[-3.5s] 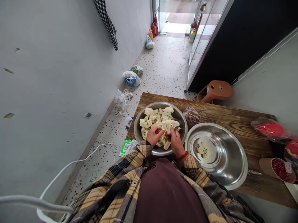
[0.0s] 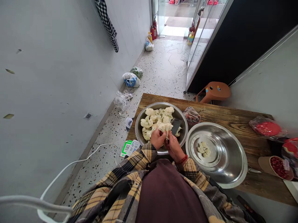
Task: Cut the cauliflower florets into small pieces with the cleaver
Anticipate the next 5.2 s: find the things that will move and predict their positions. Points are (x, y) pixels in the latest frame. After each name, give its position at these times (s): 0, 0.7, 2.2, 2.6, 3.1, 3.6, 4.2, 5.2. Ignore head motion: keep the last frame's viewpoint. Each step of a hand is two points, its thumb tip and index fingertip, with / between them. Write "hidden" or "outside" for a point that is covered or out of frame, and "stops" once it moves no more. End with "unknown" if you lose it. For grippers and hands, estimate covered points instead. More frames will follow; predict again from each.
large cauliflower floret: (164, 128) (170, 128) (165, 126) (166, 125) (166, 125) (163, 125) (174, 125) (165, 128)
left hand: (167, 132)/(165, 131) (164, 136)/(159, 132) (166, 131)/(162, 125) (163, 127)/(159, 126) (164, 127)/(160, 128) (167, 127)/(162, 132) (161, 132)/(160, 133) (165, 130)/(162, 125)
right hand: (168, 130)/(165, 137) (170, 131)/(169, 136) (167, 131)/(164, 135) (171, 128)/(166, 135) (173, 128)/(167, 134) (169, 131)/(168, 138) (178, 127)/(176, 133) unknown

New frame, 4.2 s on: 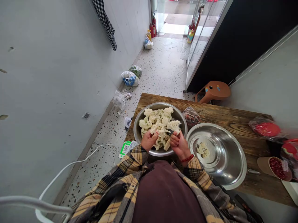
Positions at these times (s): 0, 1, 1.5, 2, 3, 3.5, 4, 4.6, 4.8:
cleaver with wooden handle: (173, 132) (173, 132) (173, 132) (173, 132) (160, 137) (163, 137) (166, 137) (188, 131) (191, 134)
large cauliflower floret: (174, 126) (164, 130) (164, 132) (158, 134) (156, 131) (157, 131) (159, 133) (162, 134) (164, 131)
left hand: (160, 134)/(158, 135) (164, 132)/(161, 127) (163, 136)/(161, 123) (157, 132)/(157, 131) (162, 137)/(162, 134) (160, 136)/(157, 136) unknown

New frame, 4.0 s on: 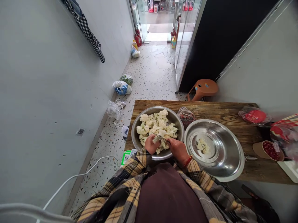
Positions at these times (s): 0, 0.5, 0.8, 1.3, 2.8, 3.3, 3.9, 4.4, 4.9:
cleaver with wooden handle: (163, 140) (177, 131) (178, 133) (187, 142) (189, 142) (188, 143) (207, 137) (204, 144) (187, 147)
large cauliflower floret: (157, 137) (160, 138) (161, 135) (169, 135) (177, 140) (174, 139) (172, 139) (176, 137) (173, 139)
right hand: (168, 143)/(167, 142) (176, 136)/(175, 143) (179, 140)/(175, 144) (184, 145)/(178, 138) (183, 145)/(181, 141) (182, 145)/(179, 144) (200, 138)/(195, 141) (199, 148)/(194, 140) (183, 152)/(177, 141)

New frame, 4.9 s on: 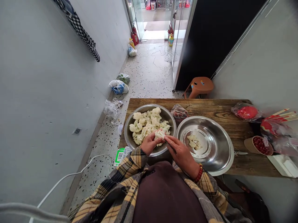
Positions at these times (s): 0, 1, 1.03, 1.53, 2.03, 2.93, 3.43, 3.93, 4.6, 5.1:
cleaver with wooden handle: (169, 142) (166, 140) (165, 140) (166, 138) (182, 134) (175, 136) (174, 136) (174, 136) (203, 141) (182, 139)
large cauliflower floret: (160, 135) (158, 136) (158, 136) (157, 137) (154, 135) (162, 131) (162, 132) (160, 139) (189, 140) hidden
left hand: (162, 139)/(164, 131) (164, 140)/(163, 130) (164, 140)/(163, 131) (162, 142)/(161, 133) (155, 138)/(158, 133) (161, 134)/(161, 130) (161, 132)/(162, 129) (164, 134)/(166, 138) (183, 143)/(182, 134) (154, 138)/(157, 134)
right hand: (169, 147)/(163, 137) (165, 142)/(162, 139) (165, 142)/(162, 139) (166, 142)/(163, 140) (180, 134)/(179, 136) (172, 134)/(171, 136) unknown

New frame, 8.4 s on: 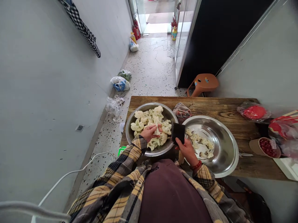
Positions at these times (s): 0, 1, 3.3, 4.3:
cleaver with wooden handle: (178, 135) (165, 142) (183, 142) (165, 136)
small cauliflower floret: (157, 131) (160, 143) hidden hidden
small cauliflower floret: hidden hidden (148, 122) (157, 135)
left hand: (158, 127)/(161, 126) (162, 143)/(162, 149) (152, 126)/(153, 123) (161, 136)/(161, 139)
right hand: (175, 138)/(175, 142) (163, 143)/(161, 142) (180, 143)/(179, 142) (164, 139)/(160, 131)

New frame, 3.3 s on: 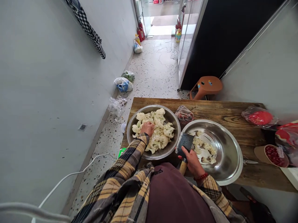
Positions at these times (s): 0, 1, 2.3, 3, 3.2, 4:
cleaver with wooden handle: (185, 147) (166, 140) (164, 136) (176, 137) (173, 138) (167, 141)
small cauliflower floret: (150, 125) (159, 138) (161, 146) hidden hidden hidden
left hand: (153, 129)/(155, 126) (162, 140)/(163, 143) (163, 148)/(163, 150) (157, 139)/(159, 137) (155, 137)/(158, 132) (158, 138)/(158, 130)
right hand: (182, 147)/(180, 147) (166, 143)/(161, 135) (162, 140)/(161, 143) (171, 142)/(173, 142) (171, 143)/(171, 143) (167, 146)/(164, 148)

